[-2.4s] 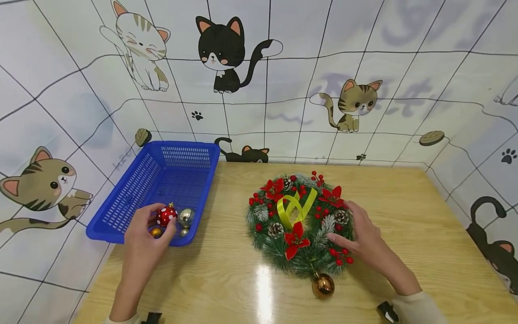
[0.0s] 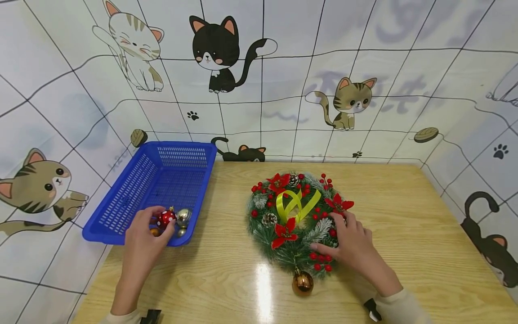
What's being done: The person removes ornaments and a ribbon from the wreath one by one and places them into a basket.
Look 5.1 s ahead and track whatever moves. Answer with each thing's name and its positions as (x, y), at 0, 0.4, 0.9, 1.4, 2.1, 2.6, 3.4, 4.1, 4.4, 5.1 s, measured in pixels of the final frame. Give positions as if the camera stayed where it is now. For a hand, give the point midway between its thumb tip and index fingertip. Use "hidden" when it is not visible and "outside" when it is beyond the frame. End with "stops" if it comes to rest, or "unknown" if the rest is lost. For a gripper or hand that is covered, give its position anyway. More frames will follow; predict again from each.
large copper ball ornament: (303, 283) (299, 283) (294, 282) (292, 282) stops
left hand: (172, 217) (173, 218) (176, 217) (209, 224) (263, 247) (276, 258) (286, 273) (301, 286) stops

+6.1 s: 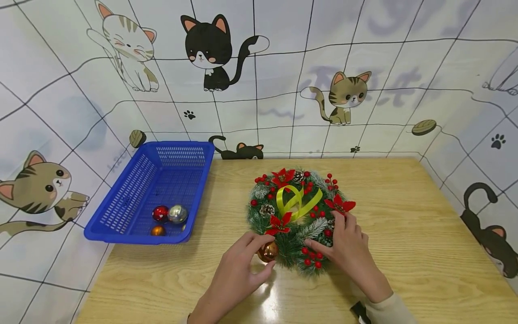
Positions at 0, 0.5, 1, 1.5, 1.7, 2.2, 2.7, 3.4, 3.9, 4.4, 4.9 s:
large copper ball ornament: (268, 250) (238, 231) (207, 220) (188, 216) (183, 216) (171, 213) (166, 210) (165, 214) (168, 218) (170, 219) (174, 222)
left hand: (277, 253) (247, 233) (215, 221) (195, 216) (189, 216) (178, 212) (173, 209) (171, 217) (177, 220) stops
right hand: (324, 226) (324, 224) (331, 219) stops

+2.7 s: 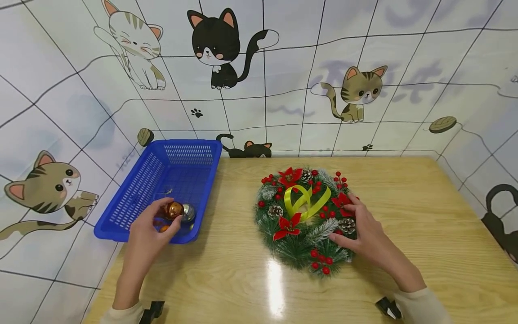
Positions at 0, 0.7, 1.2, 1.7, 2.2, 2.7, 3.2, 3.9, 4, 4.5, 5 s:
large copper ball ornament: (173, 211) (173, 214) (176, 218) (177, 219) (181, 223) (181, 228) stops
left hand: (180, 209) (179, 217) (184, 220) (185, 221) (187, 219) (190, 207) (203, 197) (225, 190) (232, 190) (259, 194) (274, 192)

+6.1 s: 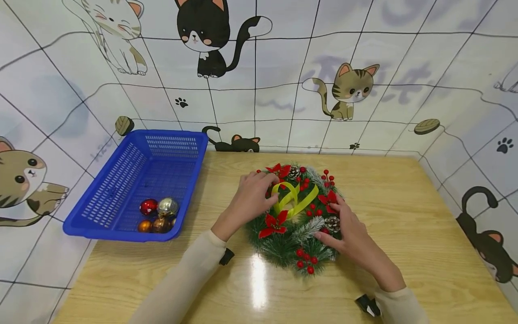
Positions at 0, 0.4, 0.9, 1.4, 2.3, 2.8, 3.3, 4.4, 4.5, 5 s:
yellow satin ribbon: (292, 199) (292, 199) (292, 199) (293, 200) (279, 202) (265, 202) (245, 201) (186, 207) (181, 204) (172, 198)
left hand: (281, 189) (285, 188) (285, 187) (278, 190) (264, 184) (244, 177) (221, 172) (165, 169) (159, 169) (145, 165)

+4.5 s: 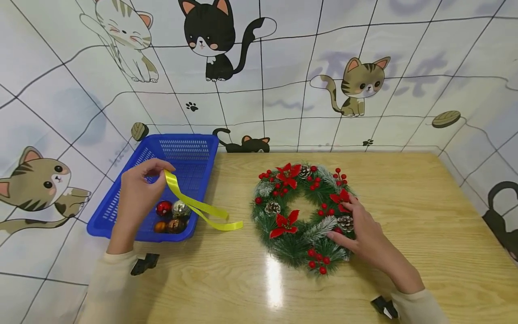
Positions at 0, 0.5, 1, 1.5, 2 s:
yellow satin ribbon: (193, 204) (185, 199) (170, 197) (138, 208) (142, 198)
left hand: (172, 171) (159, 168) (128, 166) (93, 166) (125, 182)

